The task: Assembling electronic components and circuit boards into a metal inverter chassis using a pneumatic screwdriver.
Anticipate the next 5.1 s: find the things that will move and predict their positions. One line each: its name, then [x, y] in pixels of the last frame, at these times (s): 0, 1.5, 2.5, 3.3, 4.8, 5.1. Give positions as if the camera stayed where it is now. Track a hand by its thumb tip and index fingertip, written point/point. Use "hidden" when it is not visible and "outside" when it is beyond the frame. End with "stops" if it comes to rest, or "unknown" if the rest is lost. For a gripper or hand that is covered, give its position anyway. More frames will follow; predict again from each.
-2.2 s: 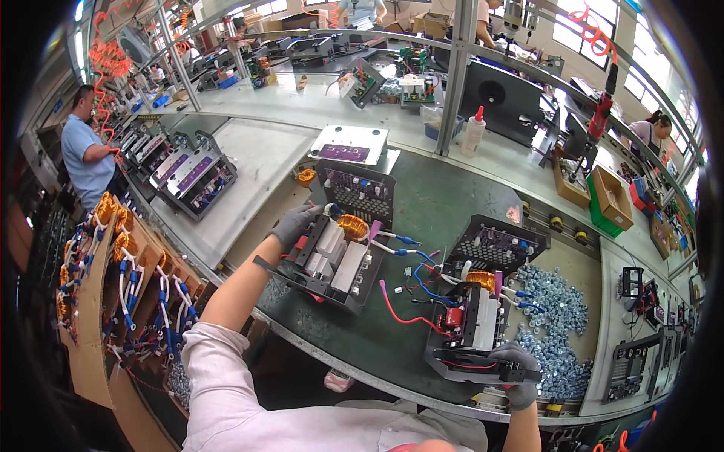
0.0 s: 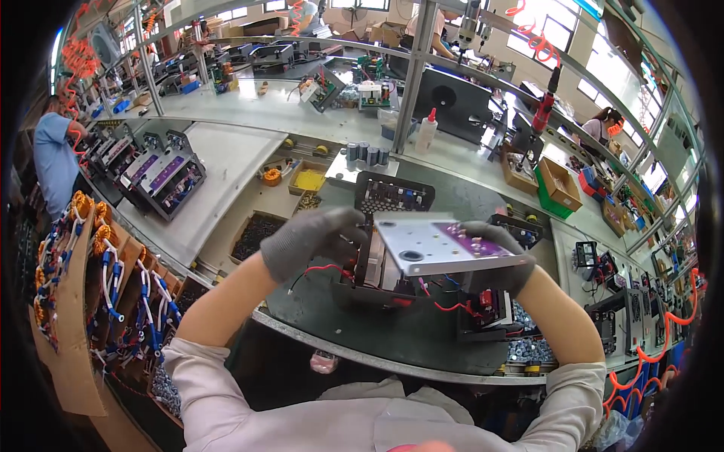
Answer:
black inverter chassis: [496, 296] [496, 296] [496, 296] [496, 296] [510, 283] [507, 285]
metal plate with purple circuit board: [447, 244] [386, 246] stops
metal plate with purple circuit board: [362, 166] [362, 166] [362, 166] [352, 164] [519, 281] [512, 286]
left hand: [346, 205]/[361, 216] [347, 235]/[351, 221] [337, 195]/[334, 178] [328, 171]/[327, 168] [493, 278]/[484, 278] [487, 287]/[472, 286]
right hand: [468, 223]/[448, 235] [420, 268]/[414, 267] [443, 269]/[447, 252] [528, 292]/[523, 273] [548, 298]/[535, 278] [537, 299]/[532, 281]

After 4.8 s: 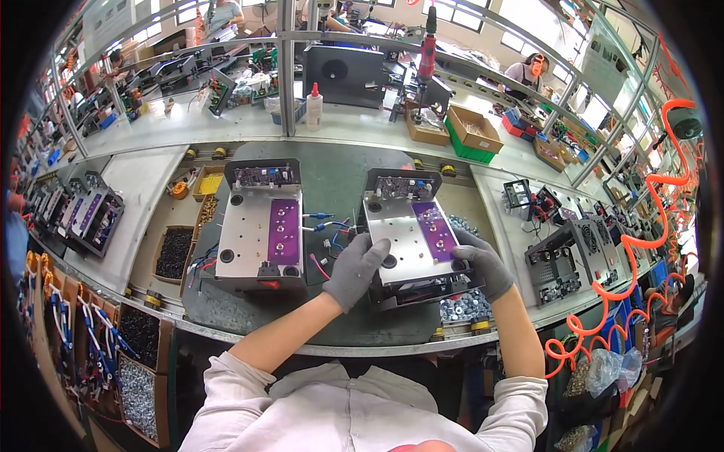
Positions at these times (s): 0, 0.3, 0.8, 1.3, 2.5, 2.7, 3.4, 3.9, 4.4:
pneumatic screwdriver: hidden hidden hidden hidden [506, 336] [505, 357] [481, 357] [481, 346] [471, 313]
handful of small black screws: hidden hidden hidden hidden [255, 343] [342, 325] [373, 311] [375, 304] [376, 292]
left hand: [384, 240]/[383, 242] [387, 250]/[373, 253] [323, 338]/[326, 329] [144, 317]/[139, 313] [245, 330]/[262, 327] [337, 318]/[351, 317] [358, 290]/[379, 304] [358, 283]/[376, 300] [364, 276]/[384, 294]
right hand: [459, 249]/[444, 230] [453, 253]/[446, 234] [467, 382]/[467, 377] [503, 363]/[513, 360] [478, 345]/[498, 310] [493, 374]/[532, 339] [448, 369]/[497, 349] [446, 367]/[491, 348] [438, 330]/[471, 298]

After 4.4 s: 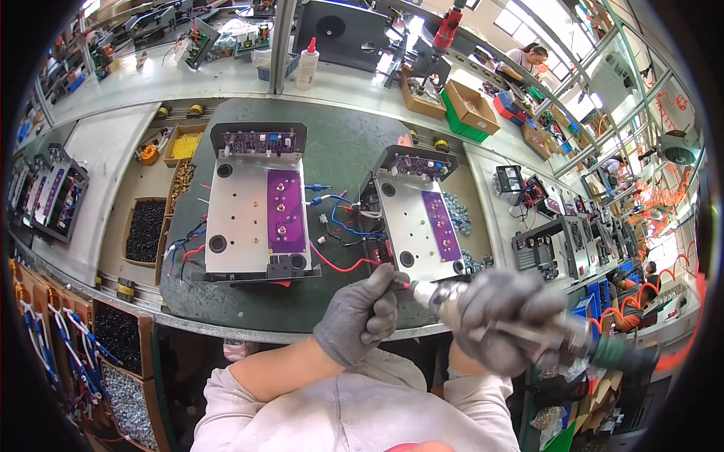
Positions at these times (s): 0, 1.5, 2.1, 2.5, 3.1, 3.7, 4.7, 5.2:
pneumatic screwdriver: [532, 328] [543, 250] [530, 322] [541, 231] [512, 200] [468, 405] [277, 88] [240, 73]
handful of small black screws: [394, 284] [380, 265] [396, 282] hidden hidden [324, 322] hidden hidden
left hand: [380, 267]/[401, 286] [357, 261]/[377, 255] [374, 263]/[395, 274] [362, 282]/[379, 278] [349, 289]/[368, 292] [292, 307]/[326, 306] [197, 286]/[212, 276] [200, 292]/[218, 283]
right hand: [503, 345]/[527, 311] [517, 264]/[540, 203] [498, 330]/[552, 288] [503, 231]/[522, 194] [475, 215]/[482, 180] [443, 427]/[519, 393] [238, 112]/[253, 81] [204, 108]/[212, 75]

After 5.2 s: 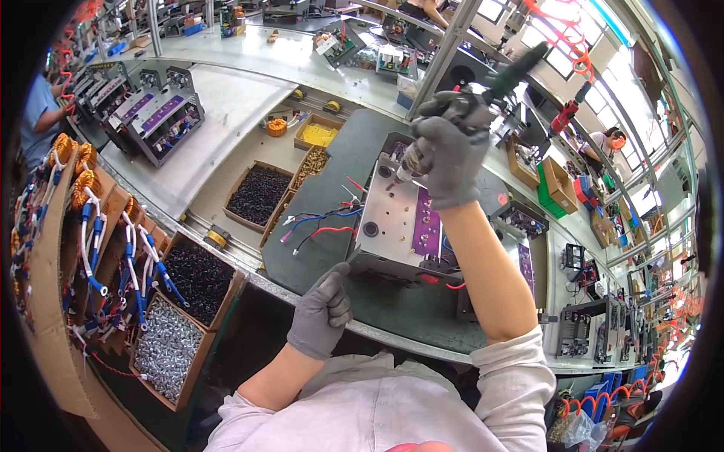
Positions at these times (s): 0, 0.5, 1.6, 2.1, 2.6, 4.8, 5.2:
black inverter chassis: [400, 221] [400, 221] [400, 221] [400, 221] [400, 221] [391, 208] [394, 203]
metal plate with purple circuit board: [402, 217] [402, 217] [402, 217] [402, 217] [402, 217] [391, 208] [394, 203]
pneumatic screwdriver: [466, 113] [519, 289] [497, 161] [461, 154] [590, 268] hidden hidden
dark green work pallet: [402, 235] [402, 235] [402, 235] [402, 235] [402, 235] [403, 236] [421, 232]
left hand: [328, 269]/[346, 267] [337, 259]/[374, 267] [201, 256]/[208, 252] [177, 273]/[164, 252] [193, 251]/[204, 247] [421, 239]/[388, 252] [418, 238]/[403, 239]
right hand: [428, 123]/[439, 100] [490, 305]/[539, 242] [452, 179]/[466, 137] [416, 192]/[416, 152] [574, 293]/[623, 214] [445, 156]/[440, 154] [530, 191]/[530, 187]

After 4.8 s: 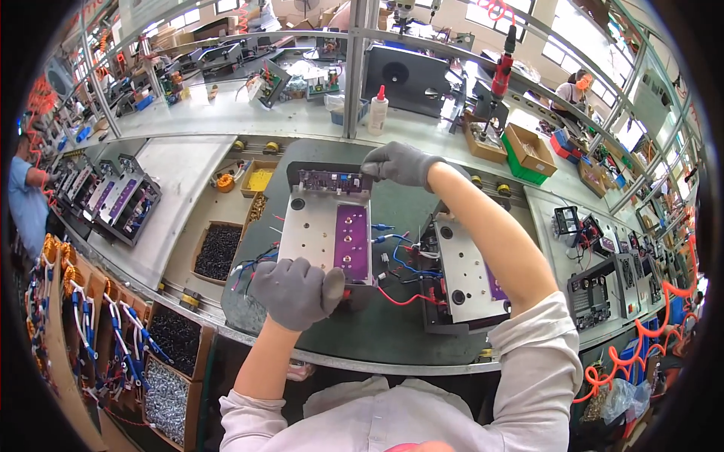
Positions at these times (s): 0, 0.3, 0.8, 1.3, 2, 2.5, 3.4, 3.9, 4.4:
black inverter chassis: [326, 237] [315, 233] [219, 218] stops
black inverter chassis: [466, 271] [466, 271] [471, 261] [405, 257] [345, 236] [337, 237] [337, 242] [338, 238] [339, 233]
metal plate with purple circuit board: [326, 237] [316, 233] [221, 215] stops
metal plate with purple circuit board: [472, 271] [472, 271] [470, 261] [405, 260] [340, 238] [338, 241] [343, 243] [346, 240] hidden
dark green work pallet: [362, 258] [371, 251] [370, 254] [321, 260] [271, 246] [277, 255] [290, 244] stops
light gray work pallet: [583, 269] [583, 269] [583, 269] [583, 269] [583, 269] [583, 269] [584, 268] [569, 269] [509, 259]
black chassis with fan panel and red switch: [596, 294] [596, 294] [596, 294] [596, 294] [596, 294] [596, 294] [594, 290] [586, 294] [521, 269]
left hand: [338, 267]/[313, 286] [331, 268]/[318, 272] [460, 333]/[461, 317] [363, 308]/[348, 275] [377, 285]/[365, 273] [371, 280]/[362, 276] [373, 287]/[357, 284] [371, 287]/[349, 276] [395, 305]/[357, 276]
right hand: [368, 167]/[368, 166] [478, 172]/[481, 166] [483, 186]/[478, 191] [443, 194]/[438, 193] [388, 181]/[380, 170] [450, 280]/[453, 261] [535, 273]/[530, 273] [537, 293]/[547, 283] [420, 288]/[429, 279]

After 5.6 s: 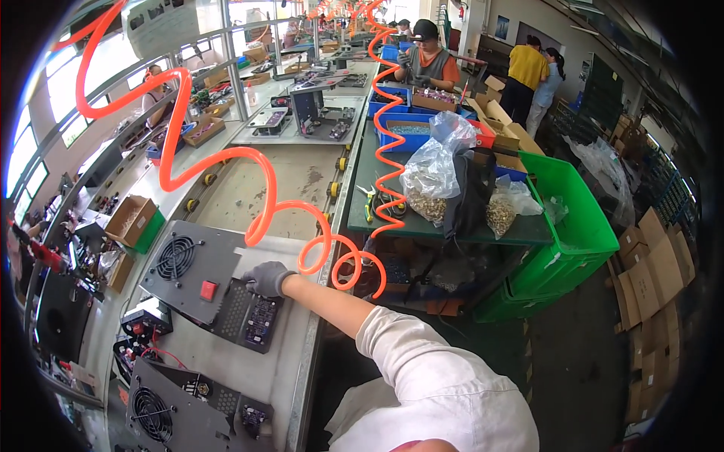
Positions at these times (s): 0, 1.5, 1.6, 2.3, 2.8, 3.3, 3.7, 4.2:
light gray work pallet: [221, 356] [200, 355] [212, 373] outside outside outside outside [207, 397]
black chassis with fan panel and red switch: [209, 288] [202, 274] stops
right hand: [248, 287]/[243, 280] [258, 283]/[255, 279] [251, 279]/[247, 273] [229, 365]/[219, 355] [282, 402]/[271, 393] [281, 423]/[274, 411] [289, 413]/[275, 397] [271, 280]/[272, 269]

